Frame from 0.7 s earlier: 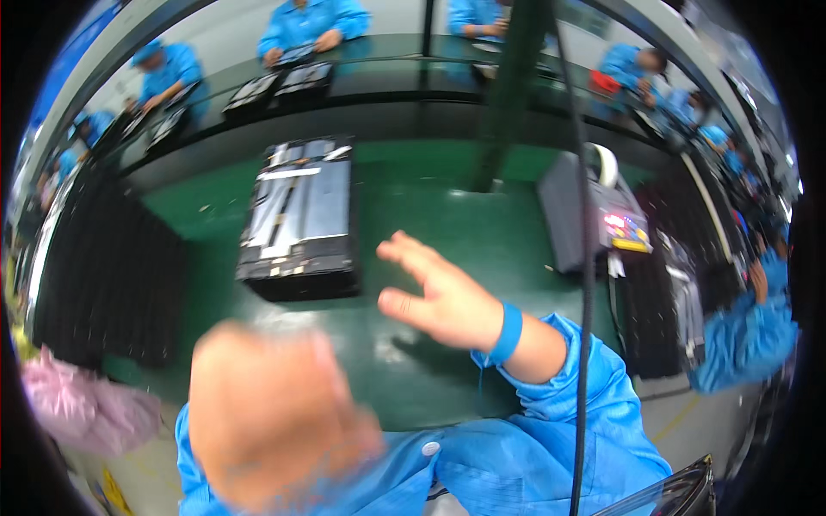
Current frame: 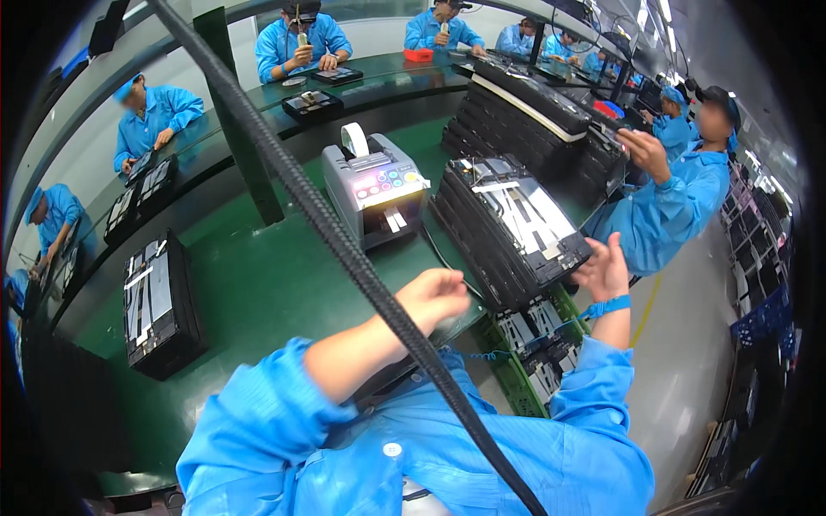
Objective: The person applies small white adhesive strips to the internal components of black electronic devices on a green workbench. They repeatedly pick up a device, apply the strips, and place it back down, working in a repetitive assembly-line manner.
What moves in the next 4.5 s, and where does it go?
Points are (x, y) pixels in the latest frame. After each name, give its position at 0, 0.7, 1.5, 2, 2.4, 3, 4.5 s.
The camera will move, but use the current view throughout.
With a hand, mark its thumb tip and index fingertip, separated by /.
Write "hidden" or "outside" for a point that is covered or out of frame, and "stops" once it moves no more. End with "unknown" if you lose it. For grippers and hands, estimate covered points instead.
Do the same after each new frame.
stack of black electronic devices: (512, 230) (536, 181) (304, 341) (297, 339) stops
white adhesive strip: (391, 221) (391, 221) (391, 221) (393, 219) (256, 347) (214, 299) (221, 297)
white adhesive strip: (399, 219) (399, 219) (399, 219) (397, 216) (337, 223) (208, 247) (203, 244)
left hand: (460, 298)/(459, 280) (543, 277)/(464, 216) (288, 427)/(266, 382) (231, 375)/(218, 336) (282, 369)/(269, 350) (234, 338)/(215, 317) (244, 336)/(235, 309)
right hand: (614, 233)/(583, 239) (623, 247)/(595, 217) (397, 371)/(381, 329) (404, 216)/(400, 231) (282, 350)/(289, 347) (250, 293)/(227, 264) (234, 284)/(223, 258)

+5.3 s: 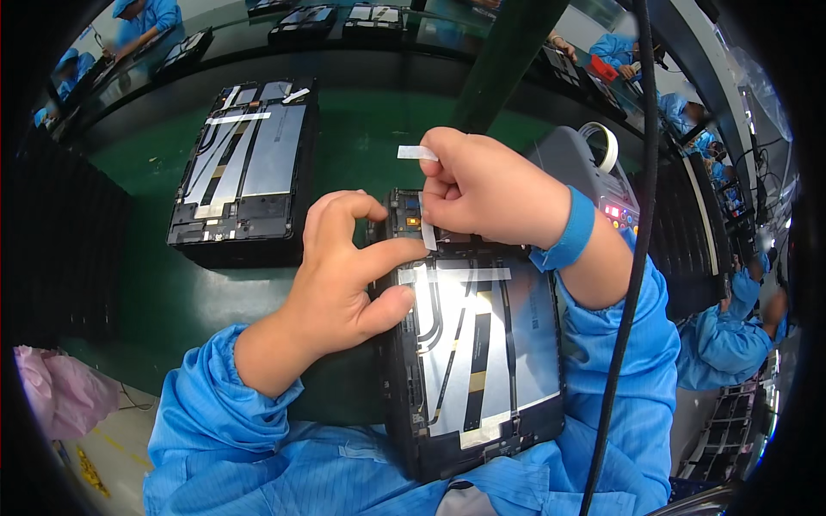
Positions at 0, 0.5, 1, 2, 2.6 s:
white adhesive strip: (427, 230) (439, 230) (454, 232) hidden hidden
white adhesive strip: (417, 154) (435, 214) (507, 383) hidden hidden
white adhesive strip: (606, 257) (606, 257) (606, 257) (606, 257) (520, 181)
left hand: (411, 298)/(406, 250) (405, 292)/(410, 254) (471, 389)/(467, 354) (506, 263)/(512, 246) (504, 273)/(519, 247)
right hand: (431, 208)/(433, 175) (451, 230)/(431, 221) (488, 364)/(477, 345) (554, 232)/(555, 219) (529, 221)/(523, 201)

